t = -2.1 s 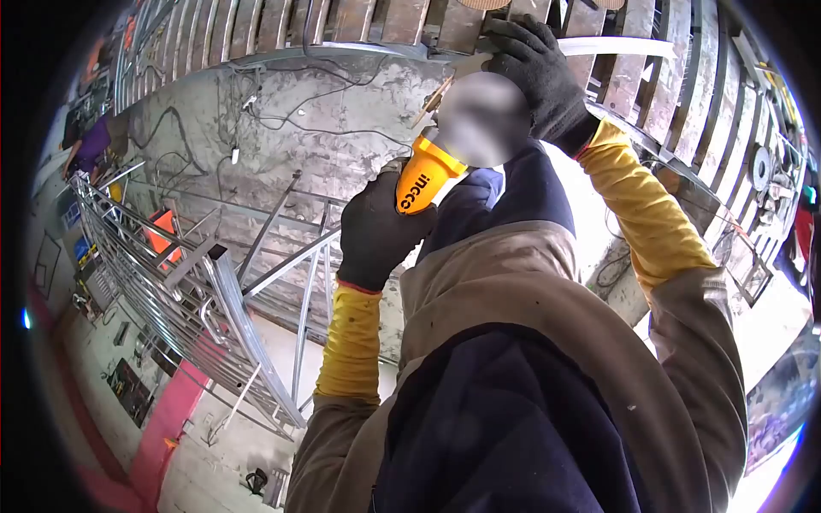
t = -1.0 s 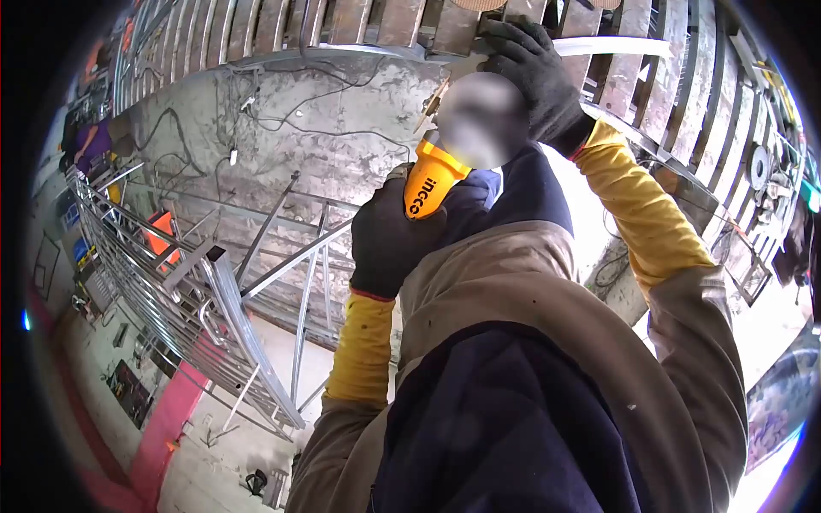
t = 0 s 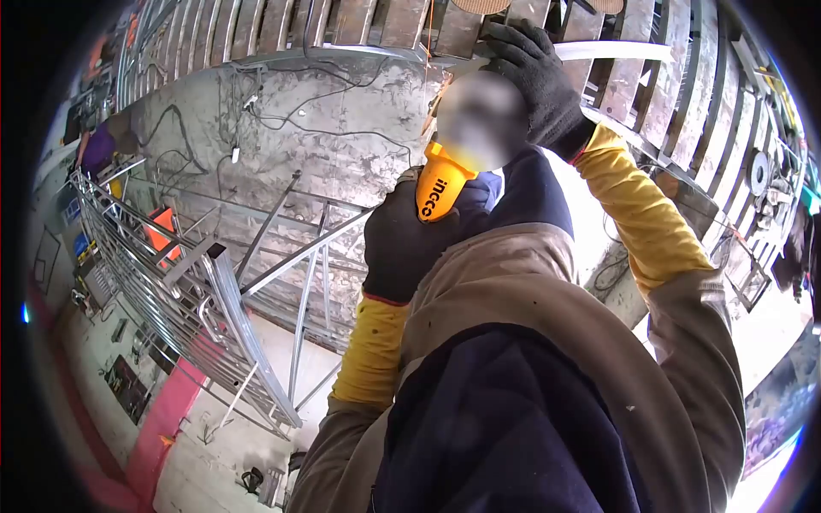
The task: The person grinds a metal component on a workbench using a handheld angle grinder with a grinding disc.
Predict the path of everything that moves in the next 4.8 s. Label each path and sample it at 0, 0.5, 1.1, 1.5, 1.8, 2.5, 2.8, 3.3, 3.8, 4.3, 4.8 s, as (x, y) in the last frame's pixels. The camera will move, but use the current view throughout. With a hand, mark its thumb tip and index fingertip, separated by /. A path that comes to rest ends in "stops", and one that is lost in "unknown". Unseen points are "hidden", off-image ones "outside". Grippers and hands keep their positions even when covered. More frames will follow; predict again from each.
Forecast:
yellow and black angle grinder: (443, 182) (435, 181) (442, 181) (443, 179) (441, 180) (407, 170) (390, 155) (382, 145) stops
left hand: (454, 212)/(424, 196) (441, 211)/(417, 184) (450, 211)/(421, 199) (454, 209)/(423, 197) (456, 210)/(425, 195) (412, 201)/(390, 183) (390, 188)/(370, 168) (378, 177)/(363, 150) (375, 175)/(364, 148) (377, 174)/(364, 149) (375, 174)/(366, 142)
right hand: (472, 107)/(484, 70) (484, 103)/(485, 69) (471, 105)/(484, 69) (471, 106)/(481, 69) (471, 106)/(481, 70) (485, 91)/(486, 65) (489, 95)/(491, 70) (470, 111)/(492, 68) stops

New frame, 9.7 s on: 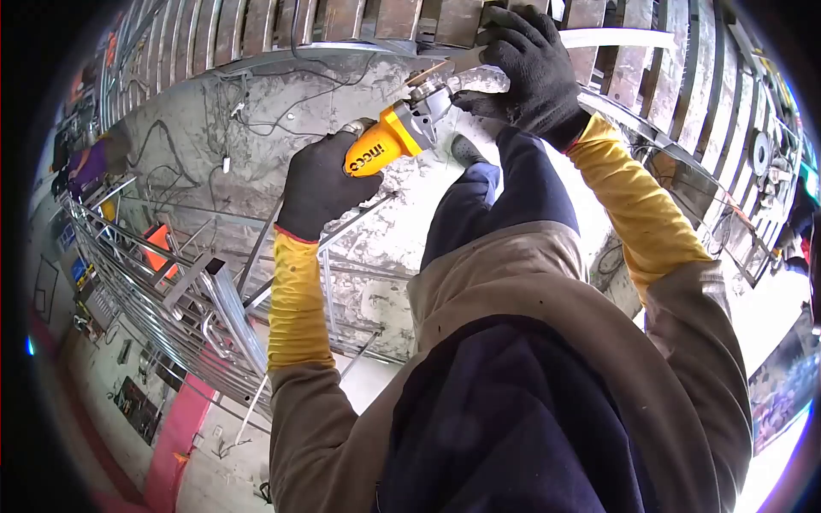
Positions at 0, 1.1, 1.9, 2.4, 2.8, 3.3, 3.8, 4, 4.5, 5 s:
left hand: (374, 176)/(358, 149) (374, 174)/(358, 151) (370, 173)/(358, 144) (375, 181)/(359, 157) (377, 182)/(360, 160) stops

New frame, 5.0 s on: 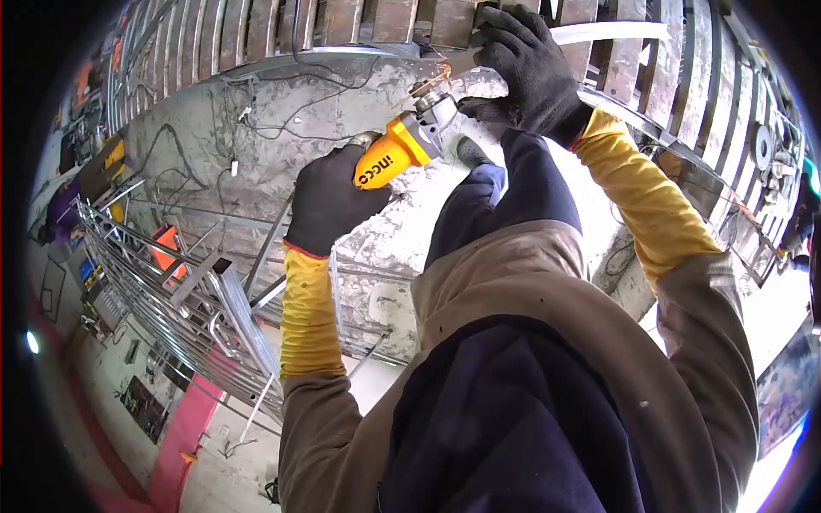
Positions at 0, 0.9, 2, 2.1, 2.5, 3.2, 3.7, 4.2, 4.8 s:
yellow and black angle grinder: (390, 154) (392, 154) (390, 155) (389, 156) (390, 156) (392, 156) (366, 195) (329, 216) (339, 195)
left hand: (385, 188)/(366, 165) (385, 188)/(367, 167) (382, 188)/(366, 169) (382, 188)/(364, 169) (383, 189)/(365, 170) (387, 191)/(366, 169) (388, 220)/(365, 195) (382, 235)/(353, 215) (401, 255)/(398, 233)
right hand: (468, 105)/(485, 55) (469, 106)/(486, 53) (470, 106)/(489, 55) (470, 107)/(489, 55) (469, 107)/(492, 55) (469, 104)/(482, 56) (485, 77)/(488, 53) (362, 257)/(362, 216) (333, 239)/(332, 205)

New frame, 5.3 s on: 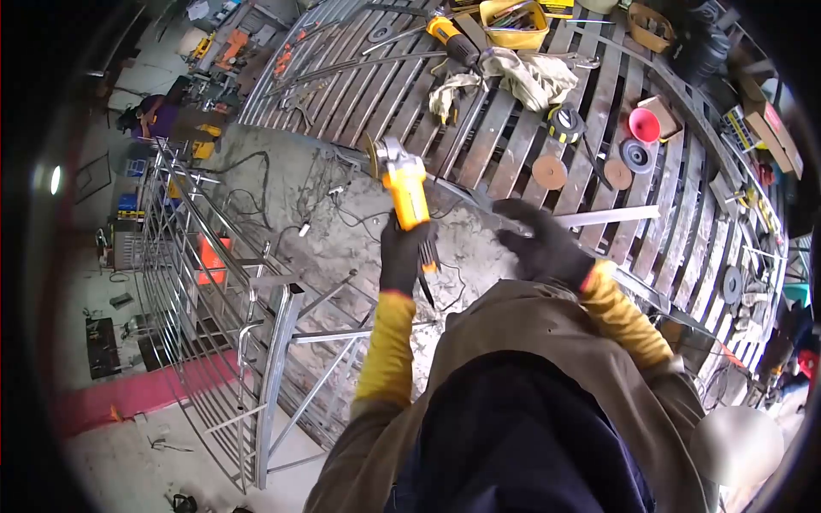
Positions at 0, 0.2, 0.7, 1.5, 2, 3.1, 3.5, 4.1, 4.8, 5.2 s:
yellow and black angle grinder: (409, 199) (386, 141) (387, 108) stops
flat metal strip: (584, 219) (584, 219) (593, 214) (594, 221) (545, 241) (274, 359) (214, 299) (221, 280) (226, 286) (226, 287)
left hand: (427, 223)/(420, 212) (405, 149)/(402, 150) (410, 115)/(387, 127) (397, 164)/(384, 167) (494, 263)/(478, 231) (328, 421)/(318, 412) (384, 447)/(384, 442) (413, 424)/(416, 418) (407, 408)/(412, 402) (399, 402)/(404, 397)
right hand: (503, 239)/(503, 210) (609, 213)/(609, 195) (609, 226)/(607, 209) (580, 218)/(571, 209) (550, 244)/(554, 243) (266, 373)/(268, 365) (203, 317)/(212, 302) (227, 295)/(235, 285) (237, 293)/(242, 287) (242, 291)/(242, 289)

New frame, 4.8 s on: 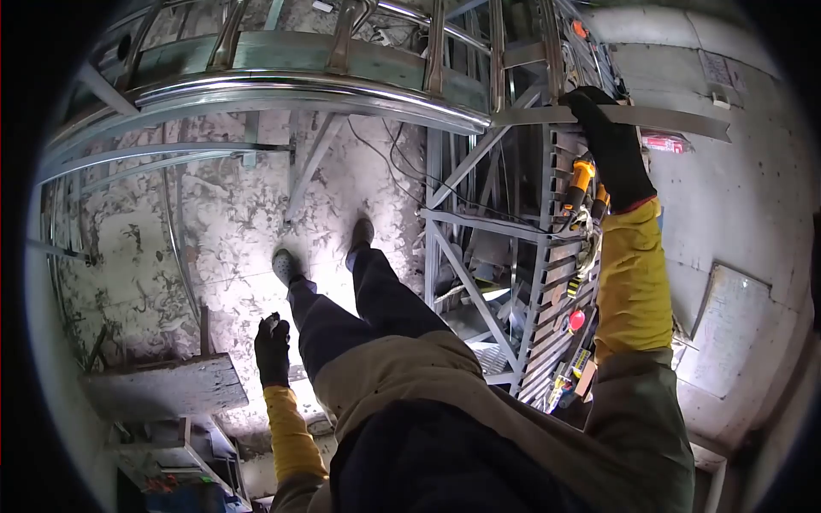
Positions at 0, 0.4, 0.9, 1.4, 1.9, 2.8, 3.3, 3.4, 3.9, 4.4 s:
yellow and black angle grinder: (581, 180) (581, 180) (581, 180) (581, 180) (581, 180) (580, 177) (595, 260) (592, 264) (582, 270) (560, 276)
flat metal strip: (612, 115) (611, 114) (614, 155) (596, 321) (554, 323) (560, 311) stops
left hand: (283, 322)/(280, 315) (286, 310)/(282, 303) (276, 318)/(272, 310) (326, 274)/(326, 266) (534, 273)/(526, 264) (571, 187)/(565, 185) (576, 272)/(575, 257) (555, 278)/(553, 265) (550, 293)/(549, 277) (546, 292)/(544, 268)
right hand: (579, 105)/(566, 98) (577, 114)/(564, 98) (604, 147)/(592, 133) (603, 326)/(593, 313) (545, 316)/(543, 310) (554, 306)/(549, 309) (588, 254)/(578, 242) (587, 255)/(579, 246) (579, 263)/(570, 253) (558, 291)/(561, 284)

